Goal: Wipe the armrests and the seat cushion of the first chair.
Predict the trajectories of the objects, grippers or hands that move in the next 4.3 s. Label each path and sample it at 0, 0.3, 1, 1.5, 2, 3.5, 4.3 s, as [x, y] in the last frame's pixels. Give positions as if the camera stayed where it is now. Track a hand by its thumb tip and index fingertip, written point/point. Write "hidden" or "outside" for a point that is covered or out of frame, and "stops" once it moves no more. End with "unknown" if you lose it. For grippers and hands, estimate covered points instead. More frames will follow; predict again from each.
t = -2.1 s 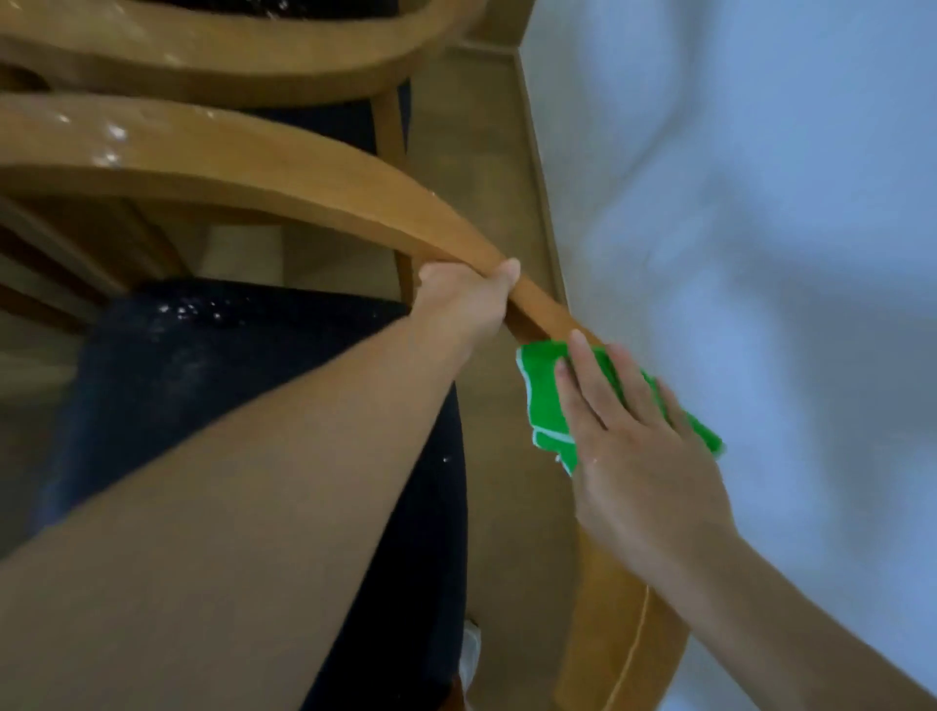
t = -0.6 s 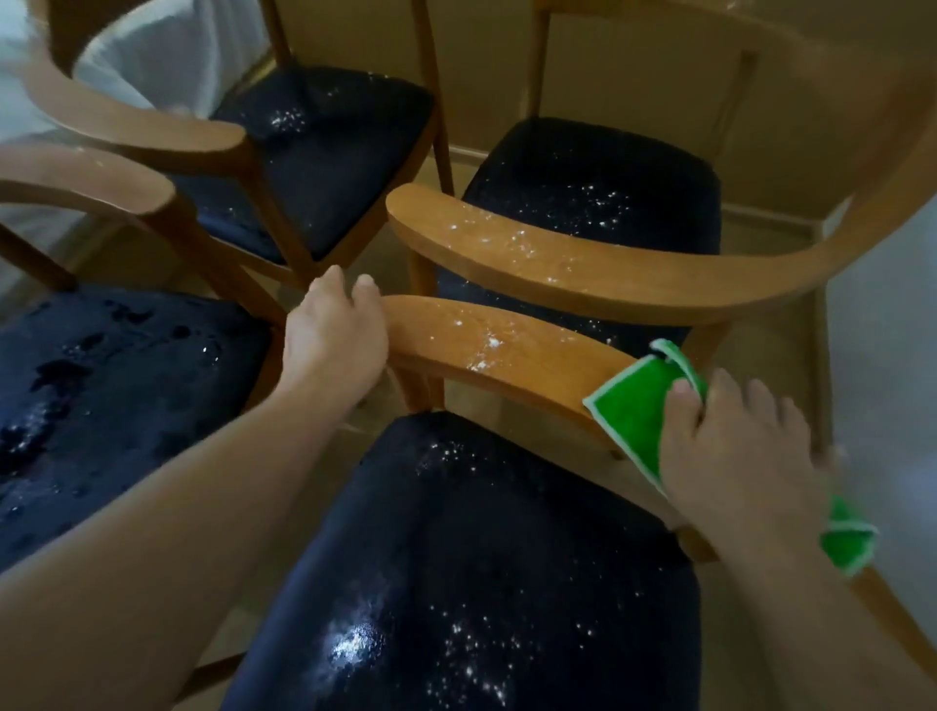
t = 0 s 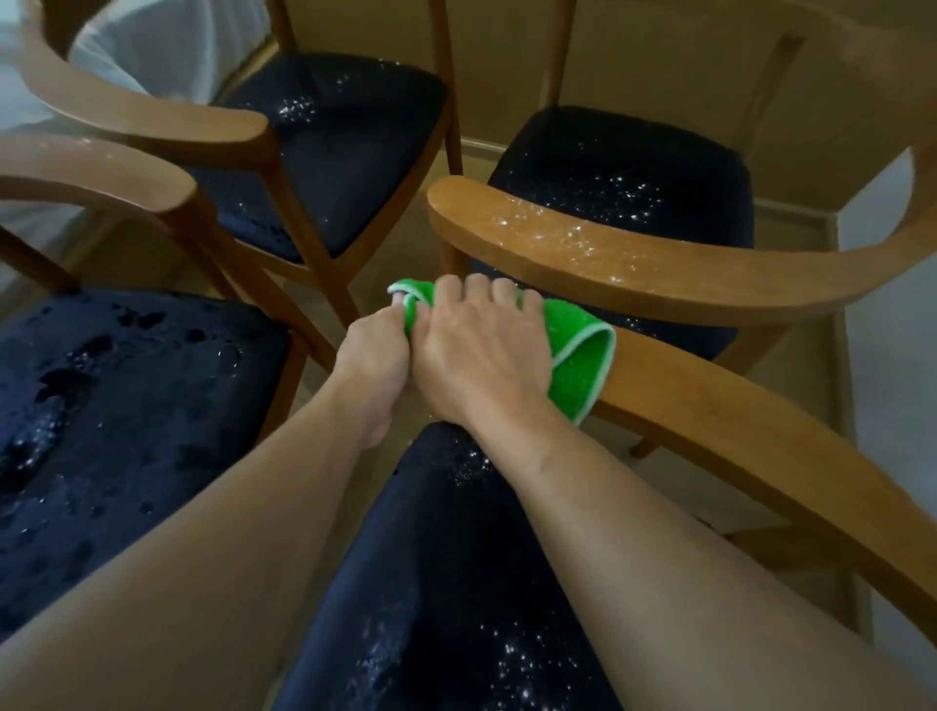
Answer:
green cloth with white trim: [515, 340] [619, 368] [483, 350] [706, 424] [496, 404] [413, 552] [452, 463]
left hand: [407, 306]/[442, 322] [403, 288]/[422, 320] [432, 440]/[439, 462] [390, 495]/[378, 493] [379, 543]/[366, 535] [350, 607]/[319, 583] [351, 605]/[320, 582]
right hand: [425, 301]/[458, 305] [561, 309]/[589, 347] [421, 331]/[447, 293] [627, 421]/[681, 362] [476, 426]/[435, 398] [379, 574]/[373, 537] [415, 458]/[410, 433]

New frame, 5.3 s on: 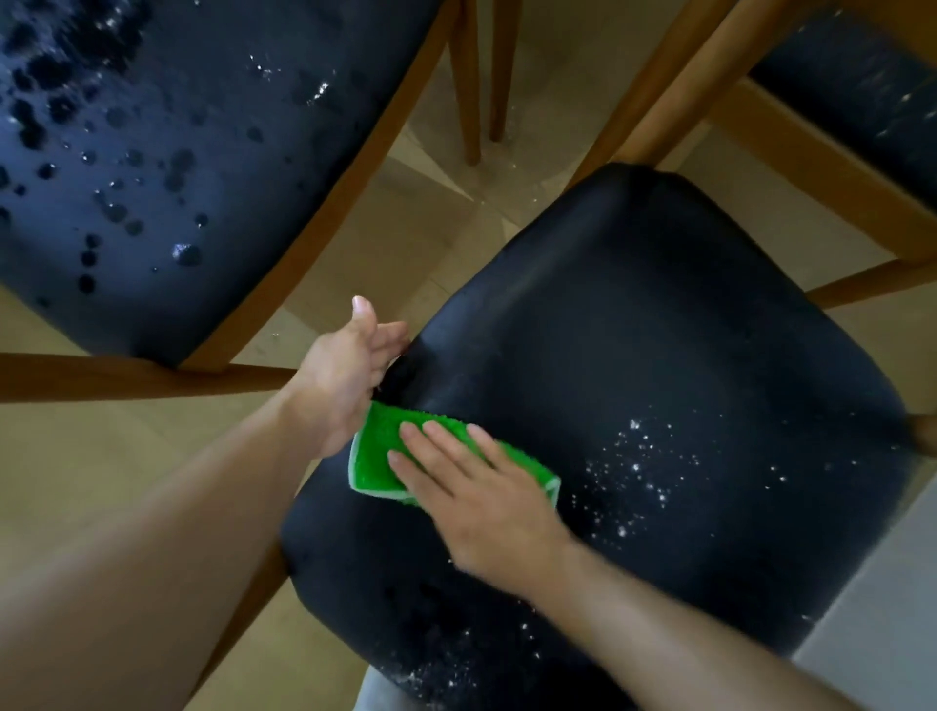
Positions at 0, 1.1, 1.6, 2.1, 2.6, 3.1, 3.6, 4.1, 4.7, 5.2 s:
green cloth with white trim: [451, 462] [642, 362] [604, 431] [726, 373] [624, 521] [616, 550] [811, 472] [569, 619] [593, 571] [654, 597]
left hand: [366, 301]/[409, 333] [590, 289]/[541, 287] [477, 341]/[417, 305] [492, 354]/[412, 321] [515, 364]/[410, 320] [531, 392]/[410, 322] [523, 383]/[410, 324] [527, 385]/[407, 324] [530, 390]/[410, 316] unknown
right hand: [447, 514]/[402, 455] [716, 300]/[733, 256] [516, 426]/[567, 346] [681, 342]/[719, 283] [579, 500]/[592, 432] [574, 512]/[642, 465] [835, 438]/[904, 427] [536, 571]/[604, 530] [526, 550]/[591, 483] [579, 604]/[599, 530]

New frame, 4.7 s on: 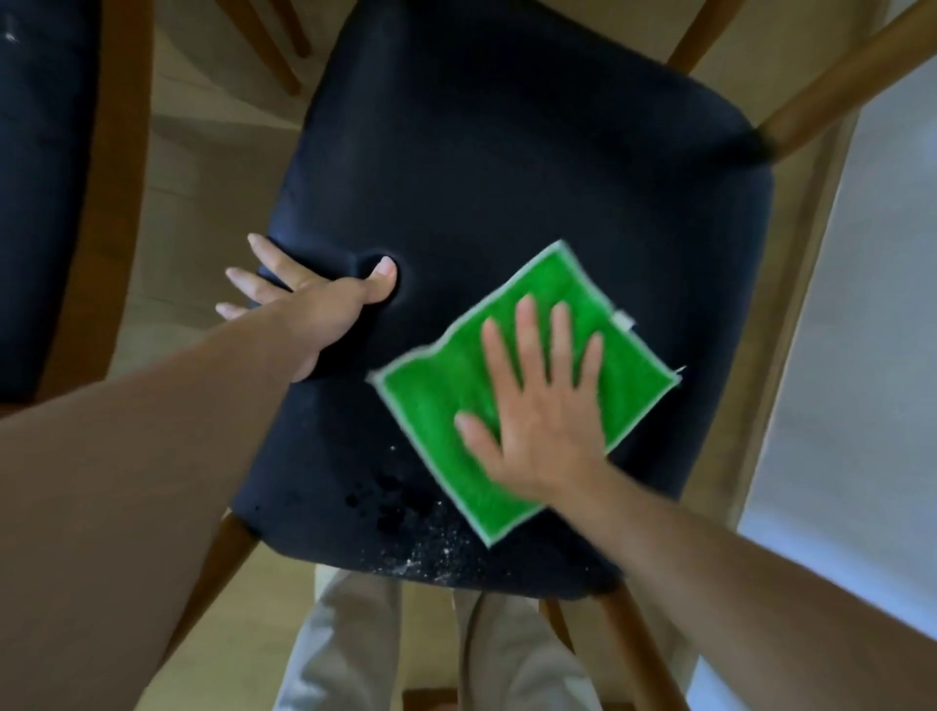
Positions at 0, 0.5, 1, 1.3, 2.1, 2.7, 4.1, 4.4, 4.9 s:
green cloth with white trim: [527, 393] [589, 389] [530, 516] [367, 469] [412, 422] [398, 462] [425, 374] [462, 321] [399, 332]
right hand: [460, 404]/[495, 318] [532, 432]/[522, 357] [499, 594]/[449, 548] [314, 531]/[277, 469] [356, 470]/[329, 397] [364, 498]/[316, 452] [390, 412]/[357, 349] [400, 366]/[426, 287] [343, 369]/[353, 291]

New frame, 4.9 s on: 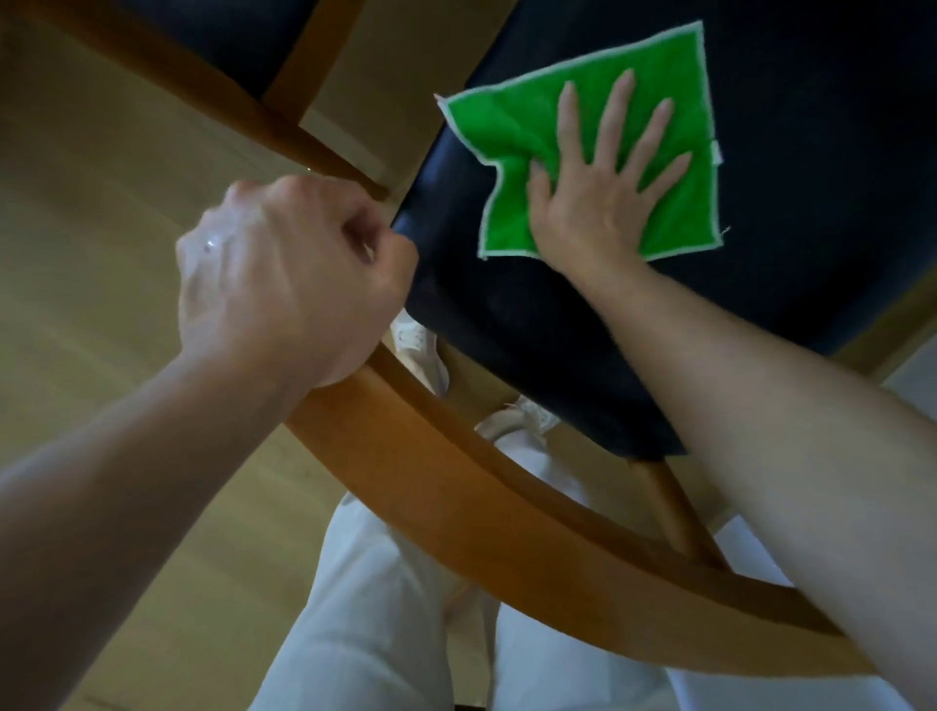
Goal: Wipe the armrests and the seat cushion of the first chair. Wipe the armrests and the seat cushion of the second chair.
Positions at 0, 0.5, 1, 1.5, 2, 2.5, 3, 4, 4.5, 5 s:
green cloth with white trim: [597, 154] [675, 411] [724, 220] [820, 268] [818, 319] hidden hidden hidden outside hidden
left hand: [389, 206]/[379, 240] [378, 218]/[374, 264] [382, 225]/[378, 267] [393, 232]/[375, 271] [516, 229]/[475, 226] outside unknown
right hand: [534, 169]/[572, 98] [704, 454]/[629, 427] [628, 247]/[689, 193] [794, 260]/[863, 258] [921, 289]/[932, 244] unknown

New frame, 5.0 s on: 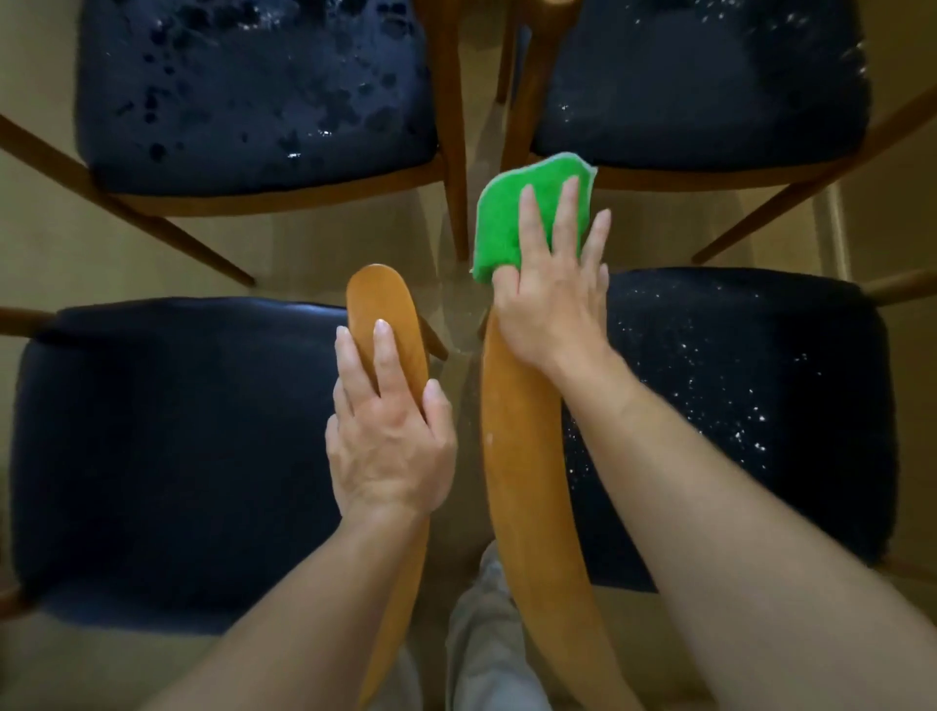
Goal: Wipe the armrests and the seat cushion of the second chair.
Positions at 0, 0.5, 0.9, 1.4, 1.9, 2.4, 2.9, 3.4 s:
green cloth with white trim: [534, 223] [527, 469] [528, 262] [522, 472] [523, 423] [524, 527] [586, 667] [535, 563]
left hand: [436, 378]/[380, 319] [433, 380]/[379, 325] [432, 379]/[379, 320] [432, 376]/[378, 319] [416, 372]/[376, 319] [425, 377]/[402, 320] [603, 422]/[580, 342] [585, 417]/[573, 352]
right hand: [502, 263]/[533, 189] [465, 540]/[491, 457] [487, 274]/[505, 205] [483, 563]/[464, 472] [470, 495]/[473, 471] [512, 576]/[485, 511] [567, 682]/[617, 624] [552, 548]/[565, 552]

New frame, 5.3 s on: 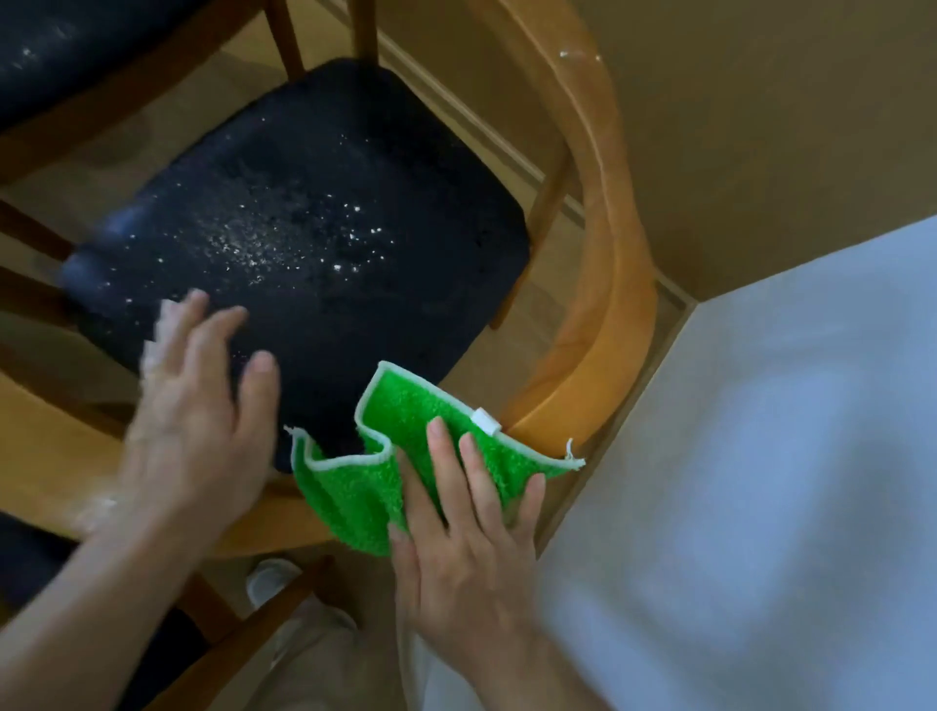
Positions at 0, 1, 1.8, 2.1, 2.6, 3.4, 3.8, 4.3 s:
green cloth with white trim: [425, 462] [611, 315] [605, 275] [573, 121] [572, 115] outside outside outside
left hand: [248, 350]/[223, 308] [624, 319]/[632, 305] [617, 316]/[591, 336] [580, 153]/[566, 183] outside outside outside outside
right hand: [396, 523]/[405, 450] [624, 254]/[601, 278] [602, 240]/[636, 198] [565, 83]/[611, 30] [574, 51]/[578, 106] outside outside outside

